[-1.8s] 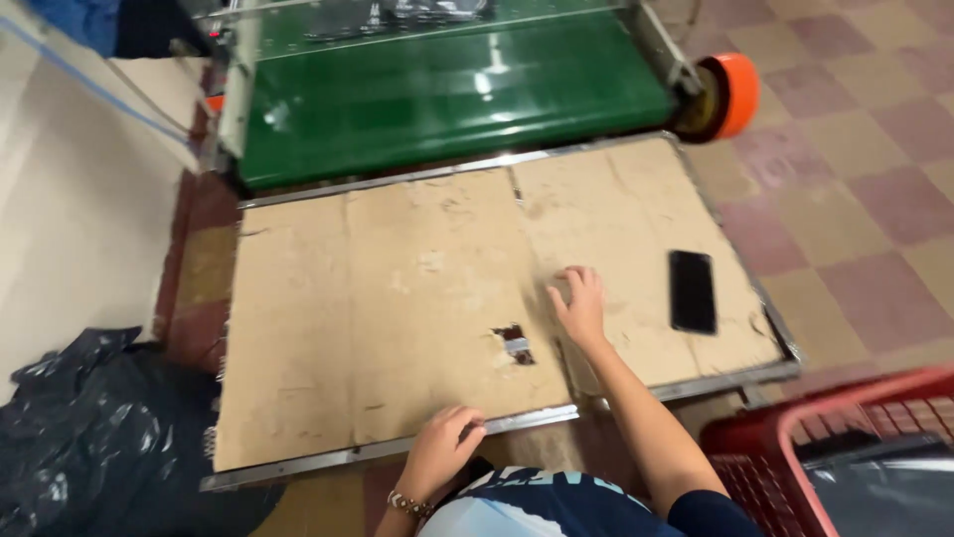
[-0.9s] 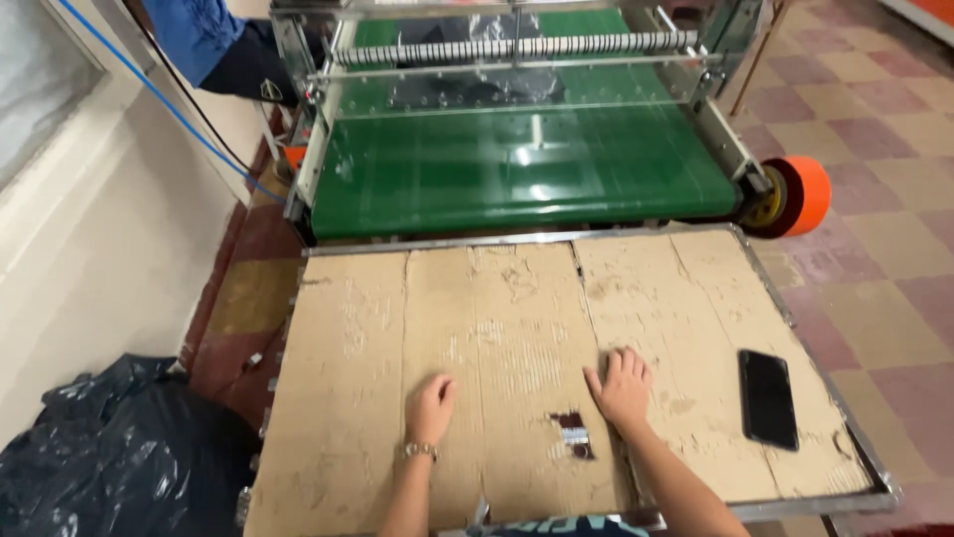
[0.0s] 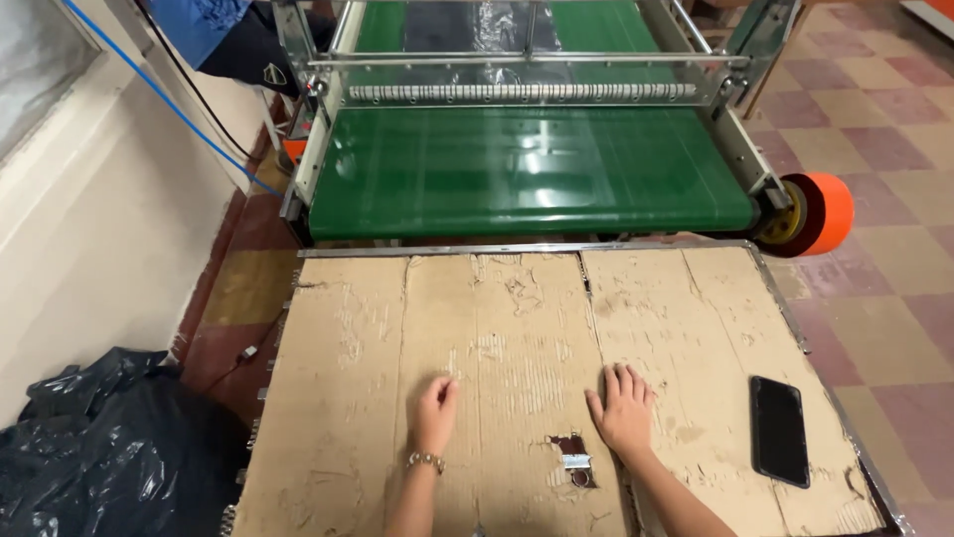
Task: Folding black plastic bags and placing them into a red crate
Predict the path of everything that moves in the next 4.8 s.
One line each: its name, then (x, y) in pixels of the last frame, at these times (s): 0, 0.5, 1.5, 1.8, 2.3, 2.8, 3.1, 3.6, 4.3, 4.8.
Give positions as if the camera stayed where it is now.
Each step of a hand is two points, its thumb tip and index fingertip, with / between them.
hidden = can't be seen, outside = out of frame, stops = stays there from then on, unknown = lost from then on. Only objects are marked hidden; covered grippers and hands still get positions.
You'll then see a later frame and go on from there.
black plastic bag: (484, 42) (484, 42) (489, 256) (484, 331) (485, 347) (468, 383) (478, 392) (497, 394) (515, 327) (493, 309)
left hand: (454, 383)/(456, 383) (467, 283)/(480, 291) (442, 355)/(467, 347) outside (502, 398)/(503, 401) outside (368, 487)/(327, 485) (347, 479)/(350, 465) (326, 312)/(338, 293) (363, 424)/(348, 431)
right hand: (588, 391)/(608, 366) (589, 391)/(608, 367) (641, 342)/(624, 337) (637, 372)/(640, 371) (629, 432)/(634, 416) (632, 450)/(637, 433) (632, 456)/(638, 454) (698, 468)/(707, 473) (702, 293)/(690, 279) (651, 396)/(661, 400)

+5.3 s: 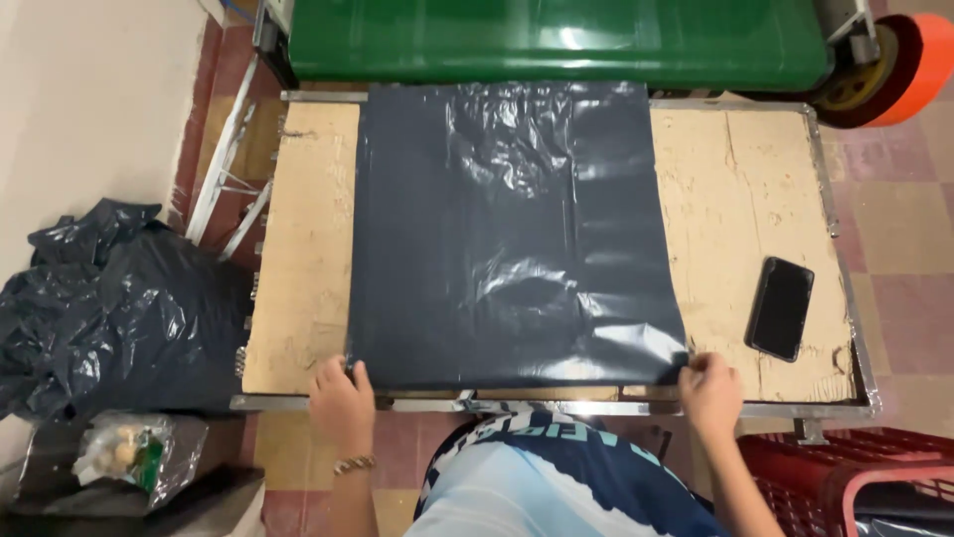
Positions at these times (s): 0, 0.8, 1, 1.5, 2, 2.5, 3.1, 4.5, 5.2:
black plastic bag: (513, 239) (513, 239) (508, 238) (503, 244) (507, 247) (507, 270) (504, 267) (501, 274) (504, 281)
left hand: (366, 362)/(352, 360) (515, 291)/(508, 252) (453, 245)/(426, 213) (512, 205)/(501, 167) (510, 201)/(501, 161) (430, 195)/(417, 168) (391, 184)/(388, 165) (360, 283)/(360, 285) (462, 330)/(451, 302)
right hand: (675, 367)/(686, 361) (520, 292)/(521, 258) (583, 239)/(597, 207) (595, 138)/(628, 112) (609, 125)/(623, 100) (638, 191)/(632, 190) (609, 186)/(604, 171) (652, 295)/(645, 285) (548, 330)/(558, 299)

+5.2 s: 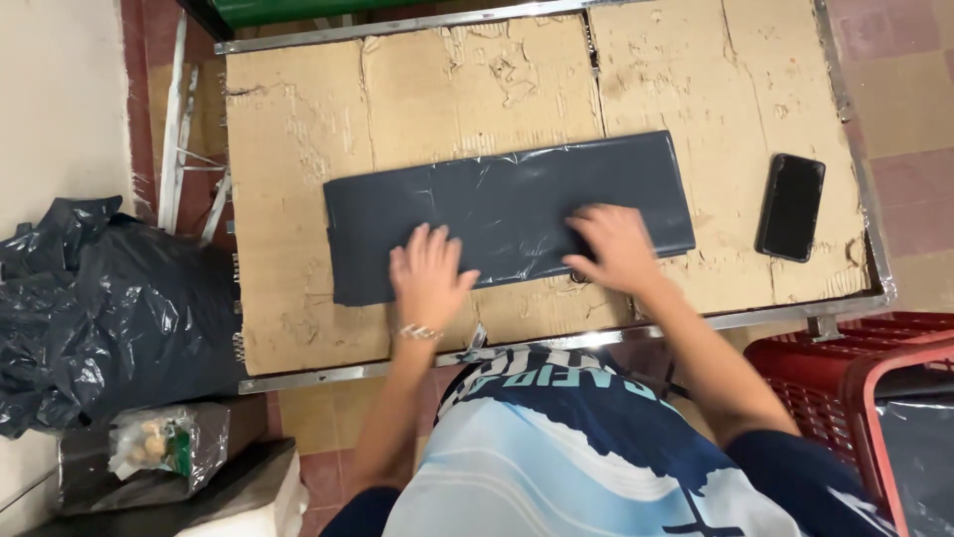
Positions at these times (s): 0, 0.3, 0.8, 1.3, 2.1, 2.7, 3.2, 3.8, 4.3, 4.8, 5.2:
black plastic bag: (510, 215) (512, 216) (515, 212) (519, 212) (569, 256) (583, 225) (592, 233) (809, 337) outside outside outside
left hand: (472, 274)/(457, 246) (468, 275)/(433, 234) (513, 225)/(496, 175) (445, 298)/(424, 254) (484, 211)/(501, 242) (490, 220)/(483, 232) (526, 204)/(505, 203) (748, 313)/(747, 303) outside (913, 532)/outside (887, 529)/(943, 450)
right hand: (565, 260)/(571, 226) (575, 247)/(588, 199) (526, 196)/(539, 152) (562, 213)/(584, 169) (586, 287)/(566, 296) (587, 293)/(586, 289) (604, 308)/(611, 306) (787, 359)/(829, 330) outside outside outside

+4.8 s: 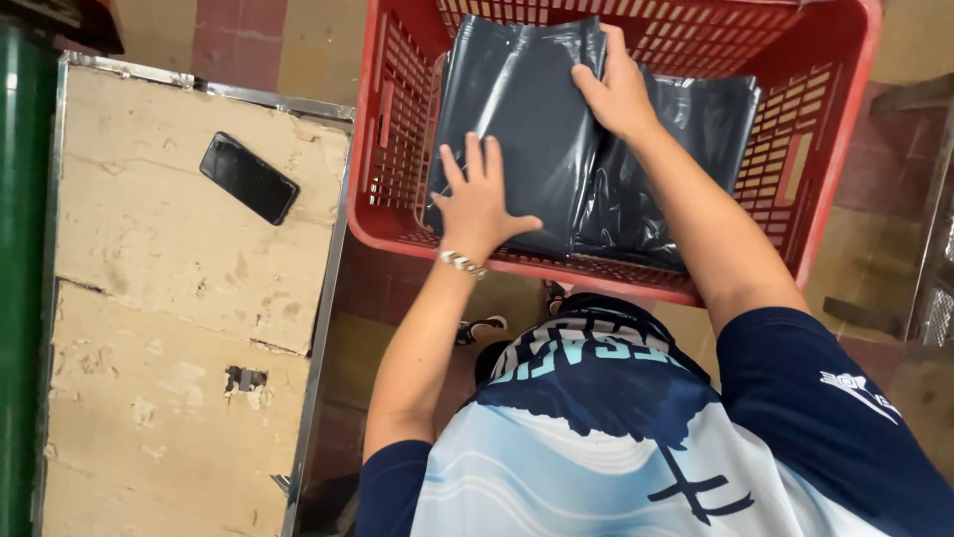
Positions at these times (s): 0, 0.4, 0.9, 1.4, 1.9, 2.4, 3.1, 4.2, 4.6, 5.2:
black plastic bag: (519, 134) (517, 138) (450, 174) (450, 174) hidden hidden hidden hidden hidden hidden
left hand: (539, 225)/(486, 140) (552, 227)/(496, 142) (389, 302)/(375, 271) (269, 440)/(269, 431) (231, 503)/(233, 494) (122, 527)/(113, 527) (170, 480)/(143, 491) (158, 492)/(185, 497) (167, 480)/(195, 489) (176, 481)/(197, 495)
right hand: (579, 68)/(589, 35) (580, 75)/(597, 44) (582, 52)/(624, 34) (153, 293)/(118, 264) (187, 366)/(172, 327) (207, 351)/(183, 323) (210, 344)/(185, 320) (206, 347)/(182, 324) (193, 357)/(171, 328) (208, 347)/(185, 324)

